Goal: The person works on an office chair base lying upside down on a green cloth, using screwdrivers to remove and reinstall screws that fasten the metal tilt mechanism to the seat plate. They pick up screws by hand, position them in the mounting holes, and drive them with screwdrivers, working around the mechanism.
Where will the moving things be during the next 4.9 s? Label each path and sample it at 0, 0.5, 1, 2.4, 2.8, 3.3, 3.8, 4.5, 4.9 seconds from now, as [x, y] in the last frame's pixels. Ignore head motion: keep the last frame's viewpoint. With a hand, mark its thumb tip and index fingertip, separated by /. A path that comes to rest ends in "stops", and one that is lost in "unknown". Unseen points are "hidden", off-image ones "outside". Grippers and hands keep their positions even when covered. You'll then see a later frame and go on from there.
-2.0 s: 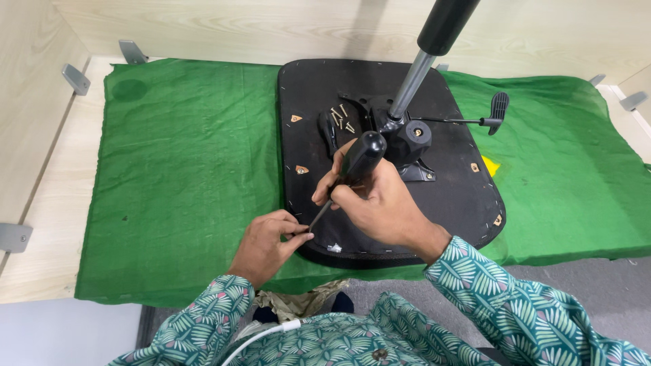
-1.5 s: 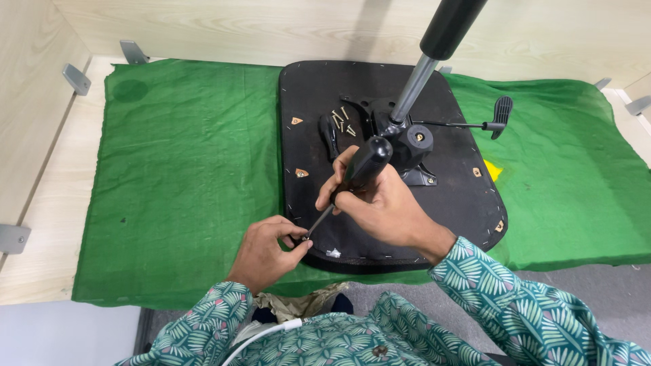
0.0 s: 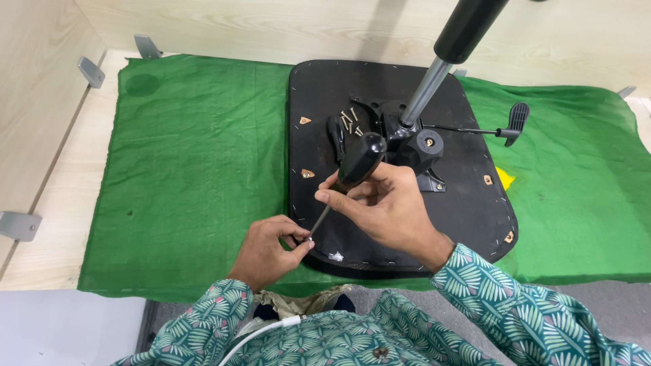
large black-handled flat screwdriver: [348, 181] [332, 191] [342, 185] [342, 118] [333, 115] [326, 111] [322, 111] stops
left hand: [310, 245]/[309, 236] [310, 244]/[311, 238] [310, 243]/[311, 237] [305, 181]/[304, 175] [307, 177]/[304, 173] stops
right hand: [326, 197]/[330, 188] [323, 214]/[311, 200] [326, 209]/[323, 195] [322, 125]/[332, 119] [309, 126]/[329, 119] [313, 125]/[319, 115] [305, 125]/[322, 127] [308, 127]/[312, 100] [303, 131]/[304, 120]

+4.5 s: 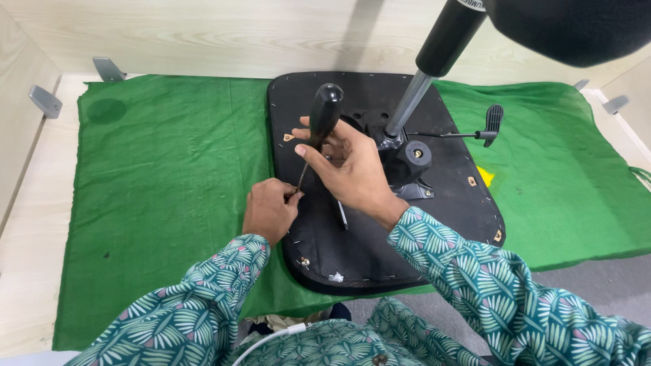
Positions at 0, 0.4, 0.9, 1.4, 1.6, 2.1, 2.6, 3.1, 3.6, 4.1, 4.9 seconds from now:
large black-handled flat screwdriver: [316, 134] [312, 135] [336, 118] [337, 193] [349, 207] [384, 225] [391, 225] [403, 226] [408, 225] [407, 217] [409, 211]
smaller black-handled screwdriver: [337, 195] [337, 195] [337, 195] [337, 195] [337, 195] [337, 195] [357, 184] [347, 214] [352, 229] [351, 214] [340, 207]
brass screw: [297, 192] [297, 190] [295, 190] [296, 196] hidden hidden hidden [310, 198] [310, 198] hidden hidden
left hand: [300, 193]/[296, 190] [299, 193]/[296, 190] [297, 194]/[296, 193] [299, 202]/[296, 195] [308, 204]/[306, 196] [318, 195]/[317, 189] [338, 198]/[327, 195] [317, 235]/[315, 231] [333, 240]/[332, 237] [346, 226]/[338, 219] [346, 142]/[342, 133]
right hand: [301, 149]/[302, 121] [295, 153]/[295, 141] [319, 120]/[321, 108] [327, 205]/[331, 210] [334, 217]/[341, 218] [378, 235]/[375, 219] [396, 238]/[385, 225] [407, 241]/[399, 228] [416, 233]/[413, 220] [406, 225]/[403, 204] [374, 121]/[362, 114]

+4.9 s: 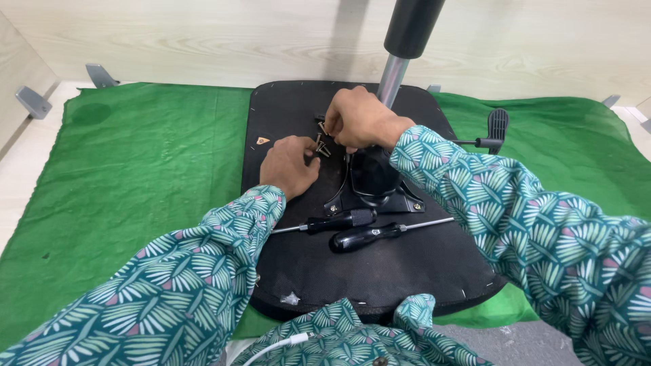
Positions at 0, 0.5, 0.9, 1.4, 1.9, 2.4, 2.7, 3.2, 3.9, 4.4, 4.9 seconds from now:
brass screw: hidden hidden [319, 170] [313, 182] [303, 197] [305, 199] [305, 199] [300, 199] [310, 231] [350, 243] [395, 236]
left hand: [317, 160]/[314, 150] [318, 162]/[318, 153] [313, 174]/[311, 169] [306, 187]/[305, 178] [302, 202]/[300, 194] [298, 206]/[296, 198] [297, 203]/[295, 199] [296, 196]/[292, 193] [314, 231]/[307, 222] [355, 249]/[348, 238] [405, 242]/[398, 229]
right hand: [344, 138]/[332, 131] [345, 152]/[326, 142] [318, 143]/[309, 133] [307, 161]/[308, 153] [305, 187]/[307, 169] [319, 186]/[313, 164] [318, 187]/[313, 164] [315, 214]/[313, 197] [336, 267]/[329, 246] [359, 242]/[358, 236] [399, 235]/[392, 235]

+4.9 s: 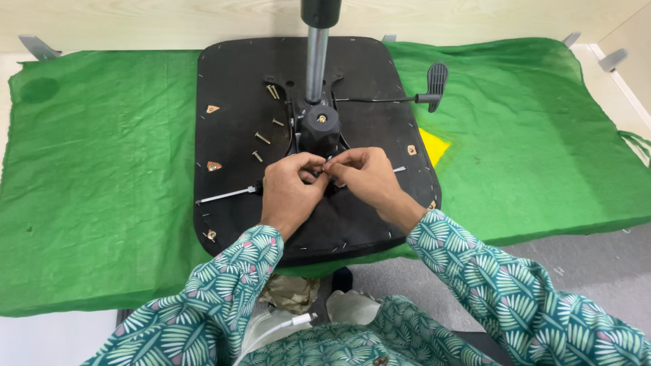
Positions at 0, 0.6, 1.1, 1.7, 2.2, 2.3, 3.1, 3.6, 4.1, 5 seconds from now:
brass screw: [324, 168] [409, 175] [437, 198] [437, 199] [439, 202] [440, 202] [435, 199] stops
brass screw: [257, 157] [257, 157] [257, 157] [257, 157] [257, 157] [257, 157] [257, 157] [259, 148] [262, 152] [279, 161]
left hand: [329, 171]/[324, 161] [416, 175]/[414, 169] [443, 199]/[439, 194] [448, 194]/[446, 189] [453, 199]/[448, 194] [453, 199]/[447, 195] [362, 171]/[357, 164] [257, 148]/[251, 142] [258, 154]/[251, 146] [273, 168]/[270, 150]
right hand: [329, 167]/[325, 168] [424, 169]/[418, 172] [452, 195]/[443, 196] [453, 193]/[446, 192] [453, 196]/[445, 192] [454, 197]/[443, 191] [361, 156]/[359, 160] [262, 150]/[260, 141] [265, 154]/[260, 139] [277, 160]/[277, 164]

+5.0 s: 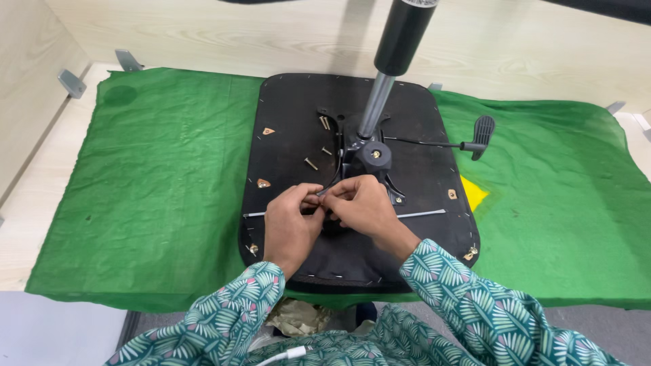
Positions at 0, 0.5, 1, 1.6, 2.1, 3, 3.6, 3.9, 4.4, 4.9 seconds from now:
brass screw: [321, 195] [410, 198] [457, 190] [457, 190] [457, 190] [459, 188] [460, 186] stops
left hand: [322, 204]/[321, 187] [423, 202]/[420, 191] [466, 194]/[464, 187] [464, 190]/[461, 187] [459, 199]/[455, 182] [473, 191]/[466, 184] [477, 185]/[470, 184] stops
right hand: [326, 197]/[324, 200] [422, 193]/[415, 199] [468, 187]/[461, 191] [468, 189]/[463, 189] [473, 187]/[468, 189] [469, 185]/[464, 187] stops

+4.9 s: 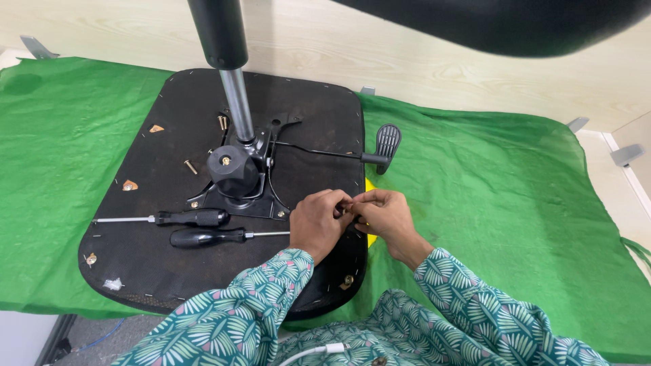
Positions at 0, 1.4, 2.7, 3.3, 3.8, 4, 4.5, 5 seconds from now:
smaller black-handled screwdriver: [165, 219] [165, 219] [165, 219] [165, 219] [165, 219] [165, 219] [191, 217] [164, 216]
brass screw: [349, 205] [357, 204] hidden [326, 208] stops
left hand: [353, 211]/[348, 204] [356, 208]/[353, 203] [284, 221]/[285, 212] [178, 208]/[180, 202] [165, 193]/[172, 186] [178, 171]/[178, 164] [203, 166]/[210, 161] [188, 173]/[192, 171]
right hand: [354, 206]/[353, 205] [361, 202]/[356, 204] [294, 210]/[293, 206] [194, 220]/[196, 216] [165, 209]/[171, 195] [167, 207]/[178, 192] [181, 218]/[190, 203] [194, 217]/[199, 204]

